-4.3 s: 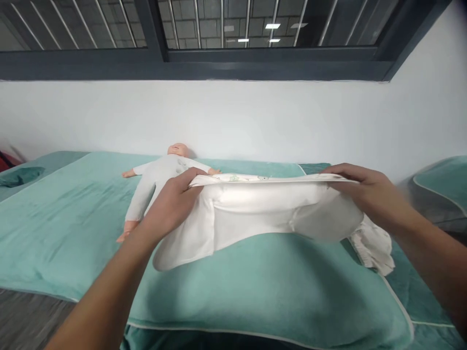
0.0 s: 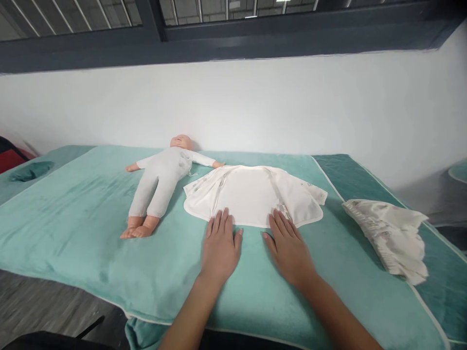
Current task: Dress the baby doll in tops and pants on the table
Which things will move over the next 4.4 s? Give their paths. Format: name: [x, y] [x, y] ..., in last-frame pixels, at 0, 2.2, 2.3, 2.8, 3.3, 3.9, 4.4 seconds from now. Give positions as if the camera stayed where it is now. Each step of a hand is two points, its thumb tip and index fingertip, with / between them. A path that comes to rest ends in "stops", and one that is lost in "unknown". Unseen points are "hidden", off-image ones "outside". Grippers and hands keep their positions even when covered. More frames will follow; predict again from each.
white patterned baby top: [252, 196] [252, 196] [252, 196] [252, 196] [252, 196] [227, 201] [227, 205]
baby doll with white cloth body: [167, 166] [161, 167] [161, 162] [238, 166] [247, 177] [246, 181] [249, 181]
left hand: [240, 233]/[233, 216] [145, 170]/[158, 176] [144, 167]/[158, 172] [226, 172]/[230, 170] [230, 180]/[232, 181] [225, 181]/[231, 186] [217, 182]/[216, 178]
right hand: [265, 236]/[270, 215] [166, 144]/[175, 149] [166, 136]/[175, 142] [237, 138]/[238, 144] [246, 151]/[253, 147] [226, 156]/[229, 149] [209, 171]/[213, 167]

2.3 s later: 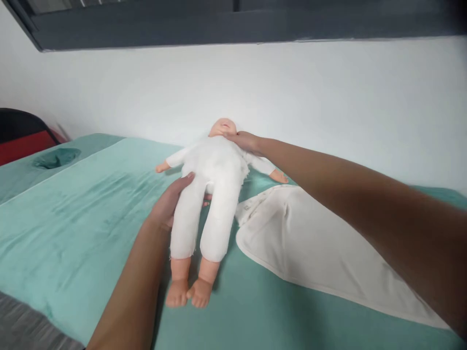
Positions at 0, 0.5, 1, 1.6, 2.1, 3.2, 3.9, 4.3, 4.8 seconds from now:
white patterned baby top: [325, 243] [325, 243] [325, 243] [289, 231] [282, 234] [295, 236] [299, 233] [303, 233] [286, 225]
baby doll with white cloth body: [214, 167] [354, 195] [351, 210] [355, 219] [339, 213] [366, 217] [365, 219] [352, 214] [350, 210]
left hand: [195, 173]/[208, 180] [354, 208]/[329, 197] [337, 216]/[316, 210] [318, 214]/[318, 219] [286, 206]/[282, 199] [278, 194]/[277, 193] [302, 197]/[300, 201] [328, 199]/[322, 206] [317, 183]/[300, 179]
right hand: [222, 133]/[226, 141] [339, 148]/[323, 155] [342, 168]/[336, 161] [315, 173]/[314, 162] [273, 188]/[275, 181] [283, 201]/[290, 193] [358, 181]/[350, 174] [408, 200]/[387, 197] [401, 193]/[379, 186]

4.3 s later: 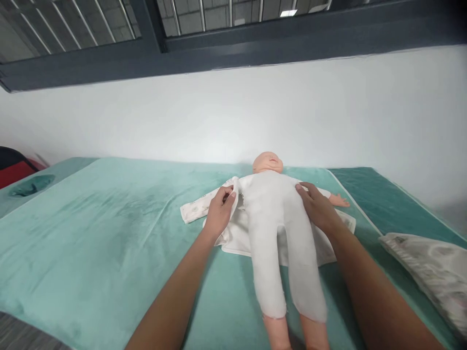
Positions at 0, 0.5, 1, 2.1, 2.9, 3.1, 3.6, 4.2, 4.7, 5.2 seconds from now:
white patterned baby top: [239, 224] [236, 219] [294, 234] [291, 238] [242, 214] [241, 214] [240, 212] [242, 211] [241, 210] [248, 212]
baby doll with white cloth body: [274, 202] [270, 200] [255, 201] [250, 204] [250, 206] [251, 206] [249, 206] [249, 206] [249, 206] [253, 204]
left hand: [235, 194]/[235, 200] [241, 182]/[233, 180] [241, 168]/[241, 165] [226, 196]/[218, 206] [191, 217]/[189, 199] [180, 210]/[182, 195] [175, 212]/[178, 198] [175, 211]/[177, 197] [172, 213]/[176, 195] [233, 193]/[235, 185]
right hand: [298, 186]/[297, 185] [292, 182]/[292, 177] [275, 186]/[279, 177] [270, 190]/[275, 180] [270, 191]/[276, 181] [268, 191]/[274, 181] [252, 187]/[252, 181] [253, 177]/[250, 174] [308, 191]/[309, 188] [324, 185]/[321, 187]

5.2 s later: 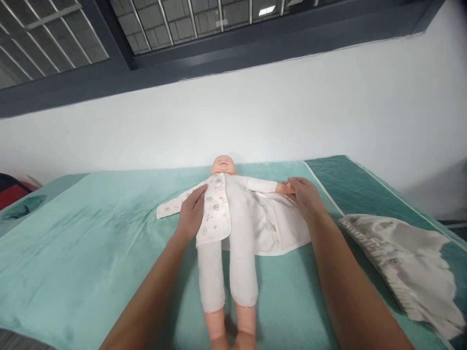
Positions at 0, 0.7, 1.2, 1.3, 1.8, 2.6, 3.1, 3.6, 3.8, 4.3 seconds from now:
white patterned baby top: [220, 212] [220, 212] [255, 217] [255, 217] [257, 207] [221, 204] [217, 207] [227, 205] [226, 205] [223, 199]
left hand: [204, 196]/[209, 188] [260, 187]/[264, 183] [251, 184]/[257, 181] [250, 184]/[256, 181] [243, 184]/[249, 182] [227, 172]/[234, 171] [228, 175]/[223, 176] [224, 171]/[225, 168] [224, 174]/[225, 169] [257, 220]/[255, 218]
right hand: [290, 180]/[289, 181] [296, 175]/[287, 180] [275, 193]/[280, 195] [275, 189]/[278, 192] [302, 171]/[298, 180] [227, 208]/[219, 189] [231, 229]/[214, 209] [256, 224]/[254, 229] [252, 234]/[257, 239] [289, 196]/[294, 193]

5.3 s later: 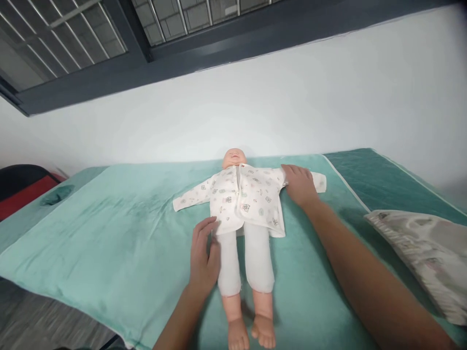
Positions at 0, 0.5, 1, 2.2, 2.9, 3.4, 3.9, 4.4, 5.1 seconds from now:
white patterned baby top: [242, 197] [239, 197] [237, 201] [230, 204] [241, 200] [242, 201] [244, 199] [242, 200] [246, 196]
left hand: [210, 240]/[219, 226] [222, 241]/[217, 222] [205, 241]/[206, 242] [209, 242]/[209, 240] [182, 214]/[175, 199] [172, 208]/[173, 194] [174, 208]/[176, 195] [188, 209]/[189, 199] [222, 191]/[233, 190]
right hand: [289, 182]/[281, 167] [260, 217]/[258, 205] [254, 232]/[245, 231] [232, 196]/[231, 184] [272, 241]/[271, 234] [280, 228]/[277, 230] [320, 184]/[322, 180] [298, 188]/[296, 194] [267, 191]/[264, 190]

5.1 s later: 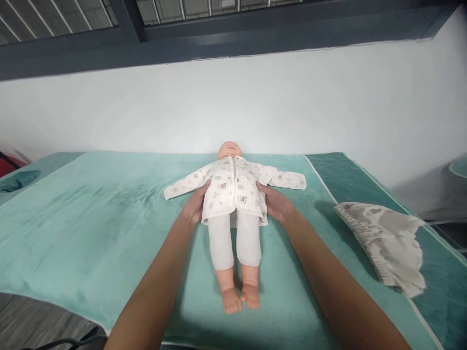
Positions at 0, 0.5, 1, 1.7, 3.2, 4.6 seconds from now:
left hand: [212, 182]/[222, 183] [215, 180]/[224, 179] [211, 180]/[220, 179] [198, 183]/[204, 181] [209, 197]/[208, 193] [178, 202]/[183, 205]
right hand: [255, 183]/[252, 183] [259, 181]/[259, 179] [277, 175]/[270, 171] [288, 183]/[286, 184] [315, 215]/[317, 202] [299, 200]/[303, 199]

